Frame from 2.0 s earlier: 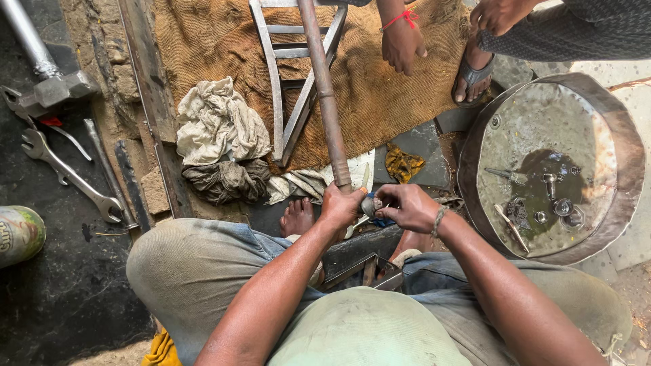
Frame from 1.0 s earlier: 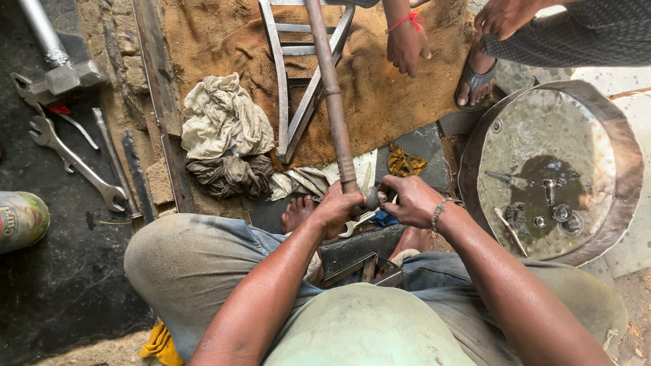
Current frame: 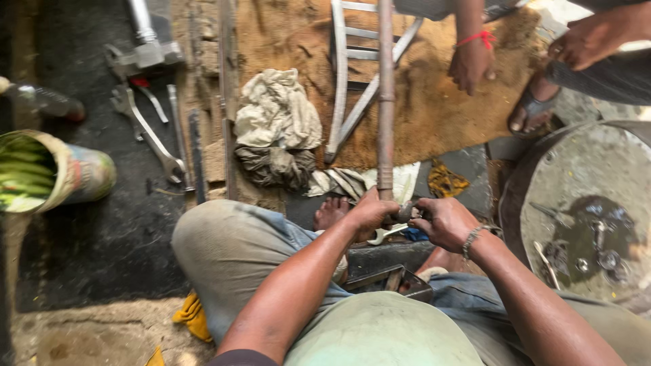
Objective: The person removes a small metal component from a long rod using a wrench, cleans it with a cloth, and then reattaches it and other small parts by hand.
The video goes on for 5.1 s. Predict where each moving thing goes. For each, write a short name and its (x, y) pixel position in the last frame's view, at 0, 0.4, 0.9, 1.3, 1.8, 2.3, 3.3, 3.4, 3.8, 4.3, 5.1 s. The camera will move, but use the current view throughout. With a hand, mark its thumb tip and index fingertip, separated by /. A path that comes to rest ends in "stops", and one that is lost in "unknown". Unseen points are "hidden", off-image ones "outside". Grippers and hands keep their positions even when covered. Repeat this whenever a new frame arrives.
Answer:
long rusty tie rod with ball joint: (387, 99) (387, 98) (381, 100) (379, 97) (377, 102) (382, 101) (377, 111) (376, 112) (378, 115) stops
left hand: (398, 209)/(392, 196) (393, 189)/(395, 193) (388, 195)/(385, 193) (390, 185)/(389, 191) (389, 188)/(386, 196) (382, 204)/(379, 204) (380, 224)/(373, 213) (381, 226)/(374, 215) (378, 227)/(369, 216) (381, 232)/(378, 215) (378, 232)/(369, 225)
right hand: (411, 222)/(413, 207) (404, 217)/(407, 206) (393, 214)/(395, 196) (391, 214)/(393, 197) (402, 213)/(424, 188) (386, 206)/(391, 198) (380, 203)/(378, 205) (379, 205)/(377, 206) (372, 212)/(373, 209) stops

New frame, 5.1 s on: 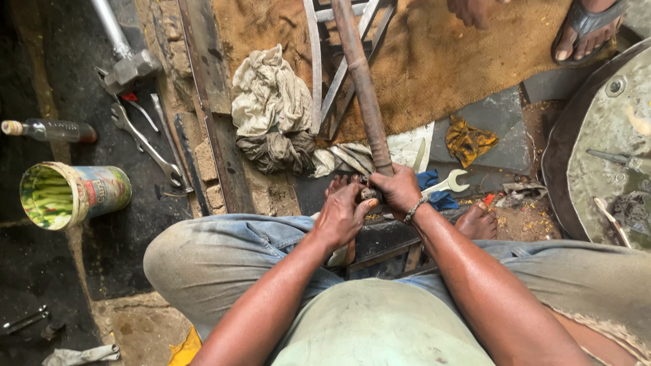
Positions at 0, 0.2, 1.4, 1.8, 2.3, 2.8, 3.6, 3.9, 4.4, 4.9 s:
long rusty tie rod with ball joint: (359, 69) (356, 70) (356, 71) (352, 70) (351, 71) (354, 67) (353, 67) (352, 66) (360, 61) (392, 45)
left hand: (372, 203)/(365, 195) (373, 198)/(364, 189) (366, 190)/(355, 195) (366, 198)/(358, 206) (370, 203)/(363, 192) (368, 188)/(370, 206) (372, 201)/(358, 199) (365, 184)/(361, 208) (375, 192)/(359, 195) (423, 181)/(405, 183)
right hand: (371, 178)/(370, 174) (369, 180)/(369, 175) (366, 179)/(368, 178) (367, 179)/(367, 177) (368, 178)/(369, 176) (369, 177)/(372, 176) (369, 177)/(370, 174) (368, 177)/(371, 175) (375, 172)/(376, 170) (535, 126)/(530, 123)

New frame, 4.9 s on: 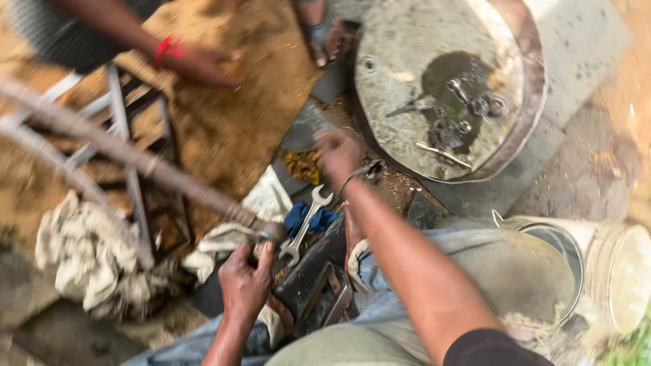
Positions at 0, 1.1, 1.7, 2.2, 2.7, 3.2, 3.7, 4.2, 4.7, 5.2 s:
long rusty tie rod with ball joint: (148, 166) (158, 175) (162, 176) (145, 194) (147, 198) (143, 195) (153, 188) (141, 196) (159, 201) (146, 207)
silver double open-end wrench: (305, 226) (305, 226) (305, 226) (305, 226) (305, 226) (305, 226) (305, 226) (305, 226) (308, 232) (295, 262)
small paintbrush: (412, 107) (414, 105) (328, 177) (268, 247) (318, 185) (419, 159) stops
left hand: (268, 245)/(257, 256) (277, 236)/(271, 238) (274, 245)/(259, 236) (261, 254)/(248, 243) (261, 258)/(247, 247) (259, 256)/(243, 250) (254, 250)/(251, 260) (263, 264)/(241, 251) (236, 242)/(244, 229) (238, 242)/(229, 242)
right hand: (324, 137)/(319, 137) (411, 109)/(411, 106) (341, 187)/(334, 174) (271, 251)/(260, 248) (327, 191)/(323, 178) (337, 169)/(339, 165) (247, 208)/(253, 227) (302, 226)/(309, 224) (294, 241)/(295, 243) (295, 249)/(291, 251)

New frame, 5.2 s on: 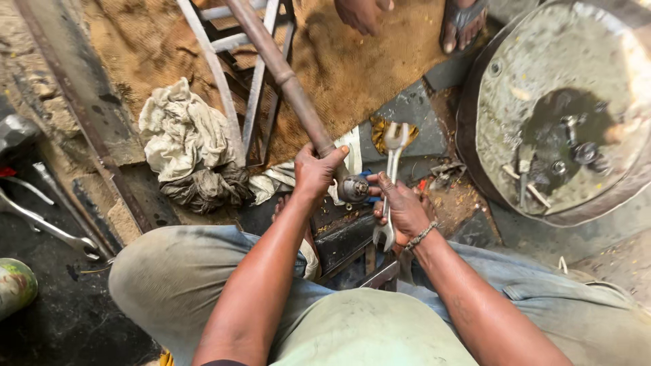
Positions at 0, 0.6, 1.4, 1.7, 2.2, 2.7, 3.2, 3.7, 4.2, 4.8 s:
long rusty tie rod with ball joint: (288, 82) (278, 78) (275, 74) (273, 69) (274, 74) (274, 72) (272, 72) (268, 71) (272, 65) (275, 69)
silver double open-end wrench: (391, 185) (360, 214) (363, 244) (353, 244) (350, 206) (343, 198) (313, 194) (333, 193) (339, 190) (342, 192)
left hand: (344, 149)/(331, 149) (326, 143)/(327, 163) (313, 138)/(321, 152) (315, 140)/(328, 156) (318, 144)/(338, 158) (312, 144)/(332, 162) (333, 146)/(342, 158) (335, 161)/(345, 171) (325, 171)/(342, 177) (335, 186)/(344, 179)
right hand: (386, 179)/(374, 185) (377, 197)/(374, 188) (397, 215)/(404, 205) (389, 217)/(395, 213) (368, 186)/(375, 180) (355, 191)/(371, 182) (352, 192)/(349, 173) (353, 189)/(359, 178) (347, 183)/(356, 170) (349, 180)/(357, 176)

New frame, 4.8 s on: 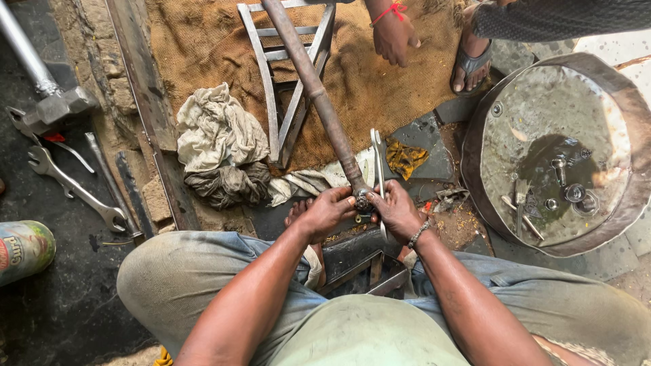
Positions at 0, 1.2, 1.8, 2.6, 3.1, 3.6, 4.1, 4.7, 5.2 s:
silver double open-end wrench: (381, 188) (388, 187) (383, 193) (377, 202) (390, 197) (377, 194) (403, 237) (476, 254) (436, 252)
left hand: (356, 199)/(362, 195) (369, 211)/(373, 185) (378, 205)/(381, 186) (367, 180)/(357, 186) (363, 179)/(355, 187) (354, 181)/(356, 187) (352, 164)/(358, 188) (358, 165)/(361, 184) (362, 166)/(363, 185)
right hand: (369, 195)/(375, 193) (380, 188)/(380, 192) (384, 185)/(375, 195) (375, 193)/(370, 205) (369, 210)/(388, 204) (368, 199)/(377, 200) (405, 245)/(405, 240) (431, 257)/(432, 243) (414, 259)/(415, 253)

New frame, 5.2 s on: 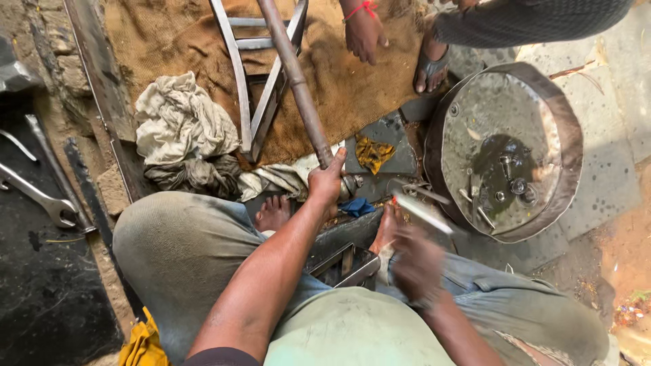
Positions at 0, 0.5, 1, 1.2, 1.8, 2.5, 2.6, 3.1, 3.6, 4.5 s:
long rusty tie rod with ball joint: (298, 81) (296, 68) (299, 79) (297, 72) (302, 72) (302, 80) (298, 76) stops
silver double open-end wrench: (415, 232) (383, 231) (385, 234) (459, 218) (388, 226) (419, 205) (458, 214) (410, 213) (392, 212) (352, 203)
right hand: (394, 240)/(395, 234) (383, 237)/(391, 211) (380, 231)/(385, 201) (412, 228)/(411, 220) (387, 235)/(388, 226) (412, 223)/(415, 224) (425, 225)/(419, 220) (391, 226)/(402, 213) (391, 225)/(398, 210) (358, 186)/(351, 175)

